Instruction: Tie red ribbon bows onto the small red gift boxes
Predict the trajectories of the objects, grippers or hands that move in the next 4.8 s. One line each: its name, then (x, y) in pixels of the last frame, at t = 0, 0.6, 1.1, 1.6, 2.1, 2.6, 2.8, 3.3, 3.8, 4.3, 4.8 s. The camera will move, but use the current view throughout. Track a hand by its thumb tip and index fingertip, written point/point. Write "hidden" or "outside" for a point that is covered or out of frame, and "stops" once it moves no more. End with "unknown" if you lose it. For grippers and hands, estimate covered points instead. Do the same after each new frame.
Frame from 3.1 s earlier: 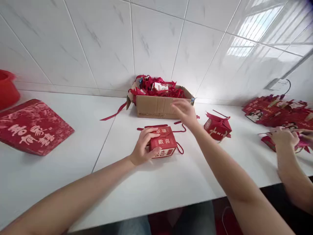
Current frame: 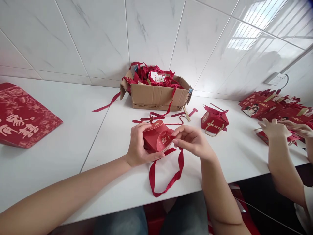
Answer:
small red gift box with cord handles: (157, 138) (157, 138) (158, 140) (160, 143) (162, 143) (160, 141) (160, 143) (162, 146) stops
long red satin ribbon: (166, 186) (169, 190) (168, 188) (165, 188) (166, 185) (163, 184) (164, 184) (164, 176) (165, 174) stops
left hand: (166, 157)/(152, 125) (164, 156)/(152, 126) (155, 131)/(154, 121) (160, 127)/(164, 130) (162, 120)/(163, 122) (162, 125)/(159, 122) (161, 120)/(159, 120) (163, 122)/(161, 123) (163, 124)/(164, 120) (163, 121)/(163, 120) (163, 120)/(160, 119)
right hand: (174, 143)/(174, 138) (173, 139)/(173, 138) (169, 137)/(171, 139) (165, 135)/(170, 132) (176, 133)/(172, 132) (173, 132)/(173, 134) (170, 134)/(170, 136) (170, 135)/(169, 137) (170, 132)/(168, 136) (170, 131)/(165, 136) (170, 131)/(165, 136)

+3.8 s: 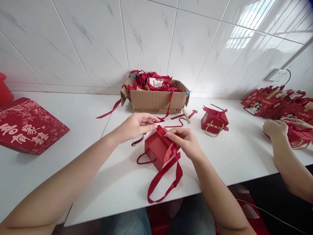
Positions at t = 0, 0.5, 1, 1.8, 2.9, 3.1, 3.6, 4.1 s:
small red gift box with cord handles: (159, 148) (158, 149) (158, 149) (160, 149) (158, 140) (158, 140) (159, 142) (162, 141)
long red satin ribbon: (162, 175) (162, 175) (161, 174) (157, 132) (158, 137) (158, 137) (161, 162) (163, 164)
left hand: (160, 126)/(161, 123) (159, 123)/(160, 122) (159, 123)/(157, 122) (135, 100)/(131, 96) (142, 122)/(152, 122) (144, 136)/(160, 138) (152, 135)/(145, 138) (156, 139)/(147, 137)
right hand: (166, 134)/(165, 138) (166, 132)/(162, 138) (166, 133)/(162, 138) (170, 151)/(164, 122) (158, 142)/(165, 123) (159, 142)/(164, 122) (158, 140)/(168, 138) (169, 130)/(173, 130)

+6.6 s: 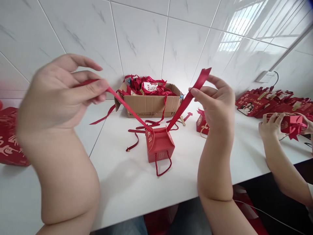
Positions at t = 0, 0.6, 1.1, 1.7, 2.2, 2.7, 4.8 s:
long red satin ribbon: (180, 111) (180, 101) (184, 101) (175, 96) (181, 95) (184, 103) (161, 137)
left hand: (110, 84)/(104, 70) (177, 65)/(165, 39) (182, 63)/(175, 64) (195, 72)/(194, 67) (196, 70)/(193, 56) (191, 93)/(190, 87) (126, 132)/(123, 137)
right hand: (192, 90)/(200, 73) (186, 82)/(181, 82) (193, 78)/(186, 74) (182, 81)/(173, 83) (186, 77)/(172, 89) (190, 78)/(177, 89) (211, 150)/(208, 153)

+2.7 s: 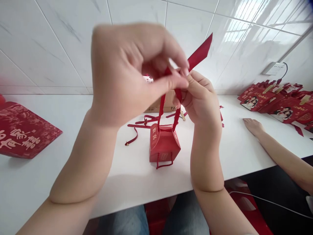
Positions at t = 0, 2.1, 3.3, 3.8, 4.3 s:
small red gift box with cord handles: (164, 144) (164, 144) (164, 144) (156, 141) (151, 138)
long red satin ribbon: (178, 95) (158, 132) (155, 131) (157, 131) (152, 130)
left hand: (184, 83)/(183, 77) (123, 126)/(120, 131) (124, 137)/(109, 143) (154, 136)/(149, 132) unknown
right hand: (183, 67)/(171, 81) (209, 144)/(205, 148) (196, 137)/(200, 143) (165, 134)/(165, 133) (161, 131)/(162, 132)

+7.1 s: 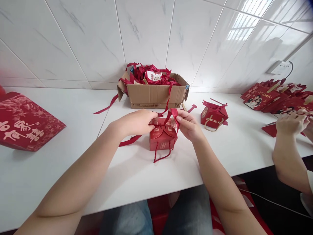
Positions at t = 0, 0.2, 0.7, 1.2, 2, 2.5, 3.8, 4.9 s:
long red satin ribbon: (170, 117) (170, 117) (169, 124) (168, 124) (168, 121) (167, 123) (167, 121) (169, 122)
left hand: (154, 128)/(153, 129) (162, 115)/(163, 117) (172, 113)/(171, 115) (169, 114)/(170, 112) (171, 116)/(170, 112) (161, 128)/(157, 128) (167, 130)/(163, 128) (166, 126)/(162, 127)
right hand: (177, 118)/(169, 114) (175, 119)/(169, 114) (169, 121)/(170, 117) (165, 123)/(164, 122) (166, 121)/(165, 121) (168, 123)/(169, 126) (168, 121)/(166, 122) (170, 121)/(171, 123)

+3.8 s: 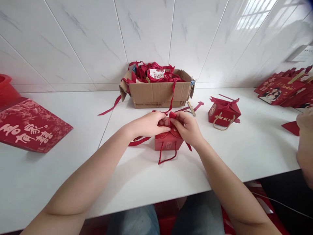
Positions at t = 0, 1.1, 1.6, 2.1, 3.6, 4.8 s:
left hand: (170, 130)/(166, 129) (170, 126)/(166, 126) (165, 124)/(162, 125) (165, 126)/(162, 127) (178, 115)/(174, 118) (168, 128)/(164, 129)
right hand: (172, 120)/(170, 121) (174, 121)/(174, 123) (176, 121)/(175, 122) (176, 123)/(177, 125) (172, 123)/(172, 122) (175, 127)/(173, 127)

